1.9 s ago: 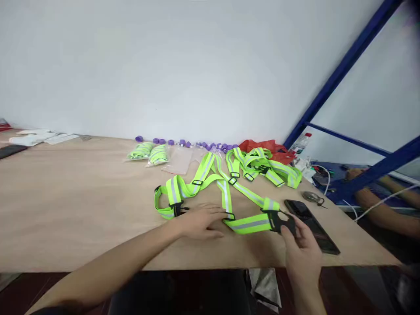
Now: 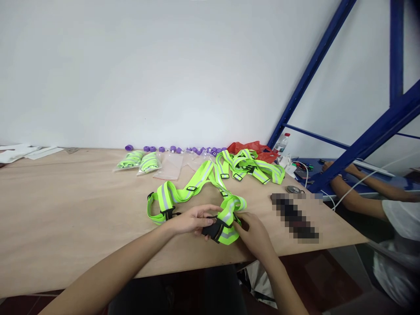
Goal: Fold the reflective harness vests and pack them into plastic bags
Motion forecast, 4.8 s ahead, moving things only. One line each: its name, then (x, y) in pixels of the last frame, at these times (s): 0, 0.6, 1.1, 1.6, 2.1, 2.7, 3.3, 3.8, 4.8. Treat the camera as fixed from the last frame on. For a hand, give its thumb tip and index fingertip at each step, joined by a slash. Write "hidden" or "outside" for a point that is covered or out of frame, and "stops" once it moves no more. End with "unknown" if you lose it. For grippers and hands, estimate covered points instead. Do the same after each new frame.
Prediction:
neon green reflective harness vest: (207, 186) (206, 185) (210, 190) (212, 188) (220, 189) (221, 199) (218, 205) (212, 199) (224, 193)
left hand: (216, 223)/(223, 212) (219, 224)/(220, 217) (219, 223)/(219, 213) (223, 209)/(229, 200) (227, 197)/(226, 196) (221, 190)/(220, 189) (210, 205)/(218, 204) (213, 185)/(215, 189) (235, 165)/(242, 165)
right hand: (234, 220)/(232, 216) (247, 215)/(246, 219) (262, 217)/(257, 214) (258, 223)/(260, 223) (256, 224)/(253, 223) (256, 224)/(253, 223) (257, 221)/(253, 220) (255, 219)/(251, 218) (255, 144)/(243, 154)

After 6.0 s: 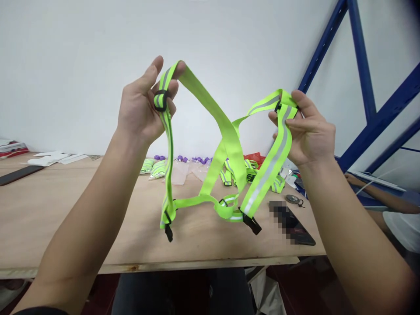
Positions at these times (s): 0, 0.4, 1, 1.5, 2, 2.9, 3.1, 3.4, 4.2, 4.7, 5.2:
neon green reflective harness vest: (226, 153) (217, 166) (218, 158) (208, 194) (201, 207) (201, 192) stops
left hand: (148, 68)/(171, 60) (167, 108)/(161, 69) (133, 79)/(129, 61) (173, 145)/(173, 138) (188, 172)/(190, 165) (215, 212)/(222, 205) (213, 224)/(221, 214) (216, 230)/(221, 217) (215, 235)/(222, 219) (215, 234)/(223, 219) (213, 222)/(217, 222)
right hand: (283, 120)/(289, 95) (277, 122)/(281, 109) (295, 123)/(305, 100) (244, 153)/(248, 139) (216, 173)/(213, 165) (240, 218)/(239, 212) (244, 236)/(236, 220) (244, 234)/(236, 217) (271, 184)/(272, 179) (280, 171)/(281, 167) (271, 178)/(275, 172)

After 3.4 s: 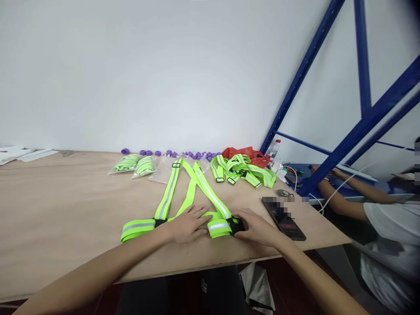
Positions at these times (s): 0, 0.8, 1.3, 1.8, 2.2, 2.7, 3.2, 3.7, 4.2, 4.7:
left hand: (209, 233)/(214, 217) (207, 238)/(215, 219) (207, 238)/(215, 219) (205, 223)/(209, 223) (224, 220)/(226, 218) (216, 207)/(223, 204) (222, 225)/(229, 222) (225, 202)/(227, 203) (208, 198)/(209, 200) (205, 203)/(206, 202)
right hand: (238, 234)/(229, 217) (265, 179)/(265, 175) (275, 167)/(275, 162) (266, 174)/(270, 167) (262, 178)/(266, 171) (264, 180)/(267, 177) (269, 174)/(273, 174) (229, 193)/(233, 197) (232, 220)/(234, 206) (240, 213)/(238, 212)

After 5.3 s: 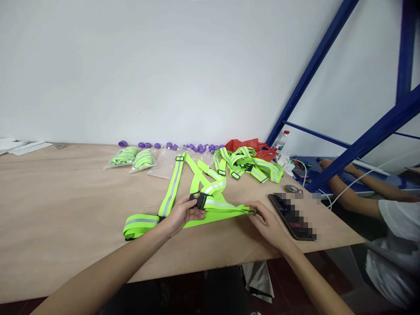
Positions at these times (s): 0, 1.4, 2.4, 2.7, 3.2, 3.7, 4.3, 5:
left hand: (200, 200)/(199, 199) (203, 205)/(200, 205) (206, 203)/(206, 207) (203, 200)/(197, 215) (199, 197)/(199, 207) (199, 203)/(204, 198) (202, 206)/(202, 202) (200, 208)/(201, 205)
right hand: (248, 213)/(244, 207) (257, 215)/(245, 197) (254, 217)/(244, 207) (257, 213)/(248, 202) (255, 209)/(250, 203) (244, 222)/(245, 211) (252, 227)/(252, 218) (253, 247)/(241, 234)

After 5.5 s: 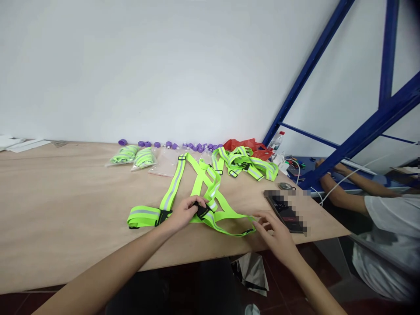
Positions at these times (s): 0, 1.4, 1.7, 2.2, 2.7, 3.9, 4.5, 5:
left hand: (197, 209)/(204, 207) (199, 204)/(203, 204) (197, 200)/(199, 199) (197, 202)/(199, 200) (196, 202)/(199, 200) (196, 202)/(199, 201) (196, 201)/(197, 201) (195, 203)/(196, 191)
right hand: (254, 221)/(252, 217) (240, 224)/(249, 240) (255, 242)/(247, 231) (260, 215)/(254, 213) (247, 213)/(262, 223) (243, 215)/(257, 229) (244, 219)/(255, 225) (251, 245)/(243, 234)

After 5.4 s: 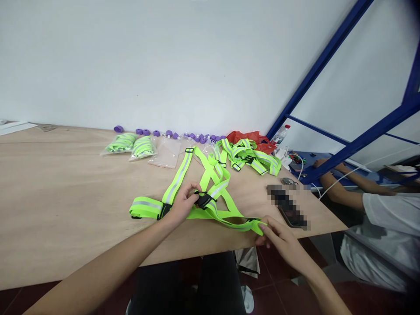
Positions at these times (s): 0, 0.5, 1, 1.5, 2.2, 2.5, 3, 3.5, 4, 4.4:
left hand: (200, 197)/(200, 192) (201, 199)/(202, 196) (210, 200)/(206, 198) (208, 191)/(203, 189) (212, 199)/(207, 191) (215, 205)/(208, 190) (214, 205)/(208, 189) (211, 194)/(199, 200) (214, 201)/(207, 202) (215, 208)/(210, 203)
right hand: (257, 225)/(260, 235) (256, 205)/(259, 200) (255, 206)/(256, 202) (259, 204)/(257, 207) (252, 220)/(251, 205) (256, 219)/(256, 211) (265, 208)/(258, 205) (244, 223)/(241, 221) (215, 203)/(214, 200) (233, 200)/(233, 195)

